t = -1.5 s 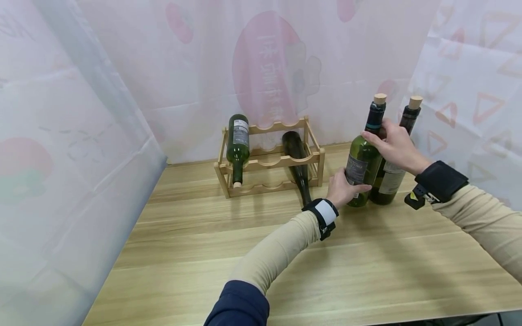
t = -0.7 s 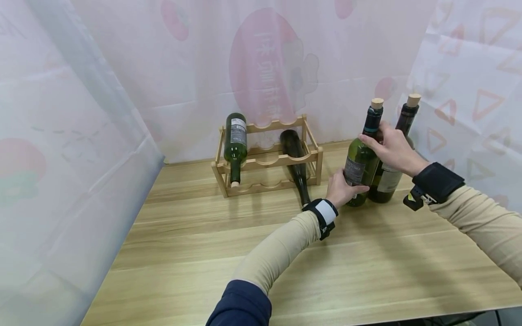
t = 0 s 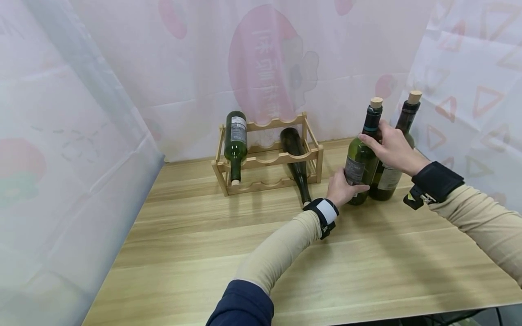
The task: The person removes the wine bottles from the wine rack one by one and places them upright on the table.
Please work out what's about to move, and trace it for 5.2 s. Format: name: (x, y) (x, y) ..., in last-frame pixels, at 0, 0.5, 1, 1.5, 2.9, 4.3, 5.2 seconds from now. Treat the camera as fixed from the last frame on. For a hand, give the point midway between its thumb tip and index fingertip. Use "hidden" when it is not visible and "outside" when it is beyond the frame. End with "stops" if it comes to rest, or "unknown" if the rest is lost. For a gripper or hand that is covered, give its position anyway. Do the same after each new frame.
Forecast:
left hand: (352, 178) (352, 178) (352, 179) (352, 179) (312, 171) (278, 170) (254, 180)
right hand: (358, 132) (357, 132) (359, 136) (369, 146) (316, 165) (303, 164) (303, 166)

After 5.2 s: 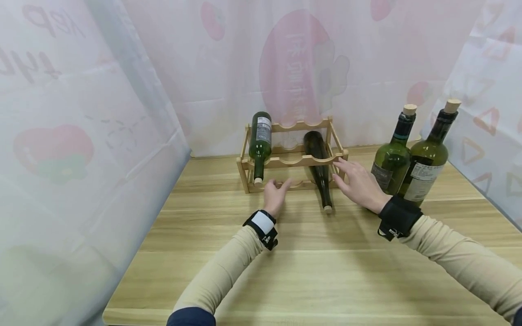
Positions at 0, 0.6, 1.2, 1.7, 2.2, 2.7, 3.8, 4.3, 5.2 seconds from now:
green wine bottle with cream label and green neck: (260, 142) (260, 142) (260, 142) (260, 142) (260, 143) (260, 142) (261, 141) (268, 141) (282, 142)
left hand: (276, 179) (257, 188) (245, 179) (249, 165) (256, 164) (257, 164) (257, 165) (261, 166) (275, 171)
right hand: (326, 169) (327, 170) (328, 170) (331, 170) (330, 170) (326, 171) (298, 165) (282, 153) (279, 142)

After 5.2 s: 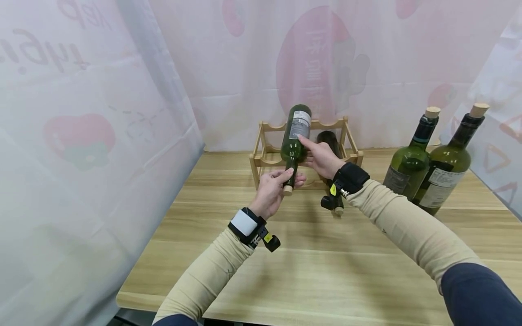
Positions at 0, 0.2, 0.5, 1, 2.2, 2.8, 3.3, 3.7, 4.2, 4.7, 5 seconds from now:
green wine bottle with cream label and green neck: (296, 140) (297, 141) (298, 143) (305, 145) (320, 146) (327, 147) (333, 147) (338, 148) (342, 148) (349, 148) (351, 147)
left hand: (288, 169) (289, 172) (291, 173) (299, 176) (315, 179) (323, 180) (328, 181) (334, 181) (339, 181) (345, 181) (347, 181)
right hand: (292, 140) (293, 142) (294, 142) (301, 146) (316, 146) (324, 147) (329, 148) (337, 147) (339, 149) (347, 148) (349, 148)

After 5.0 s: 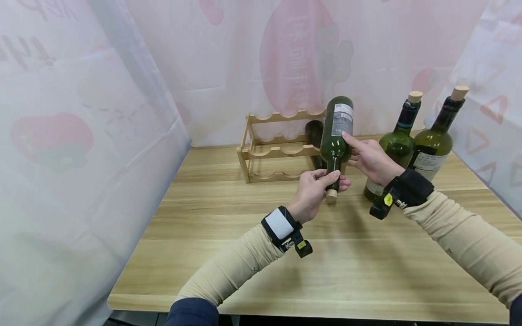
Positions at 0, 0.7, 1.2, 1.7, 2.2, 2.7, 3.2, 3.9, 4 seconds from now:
green wine bottle with cream label and green neck: (338, 137) (344, 137) (346, 135) (345, 136) (344, 131) (345, 124) (341, 121) (336, 123) (336, 124)
left hand: (334, 171) (338, 171) (339, 167) (337, 166) (335, 159) (314, 151) (313, 150) (312, 141) (313, 140)
right hand: (335, 138) (341, 139) (343, 148) (330, 154) (326, 156) (329, 138) (334, 125) (330, 119) (330, 119)

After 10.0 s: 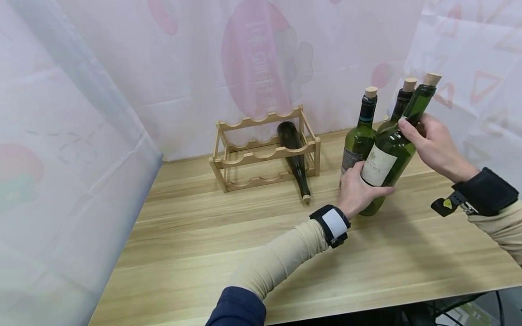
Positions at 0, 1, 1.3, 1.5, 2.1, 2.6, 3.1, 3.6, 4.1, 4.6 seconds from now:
green wine bottle with cream label and green neck: (392, 153) (401, 155) (404, 155) (404, 155) (409, 157) (406, 162) stops
left hand: (373, 175) (383, 177) (385, 177) (387, 177) (393, 179) (392, 181) (391, 184) stops
right hand: (393, 124) (404, 127) (406, 129) (407, 129) (411, 132) (401, 130) (402, 138) (404, 141) stops

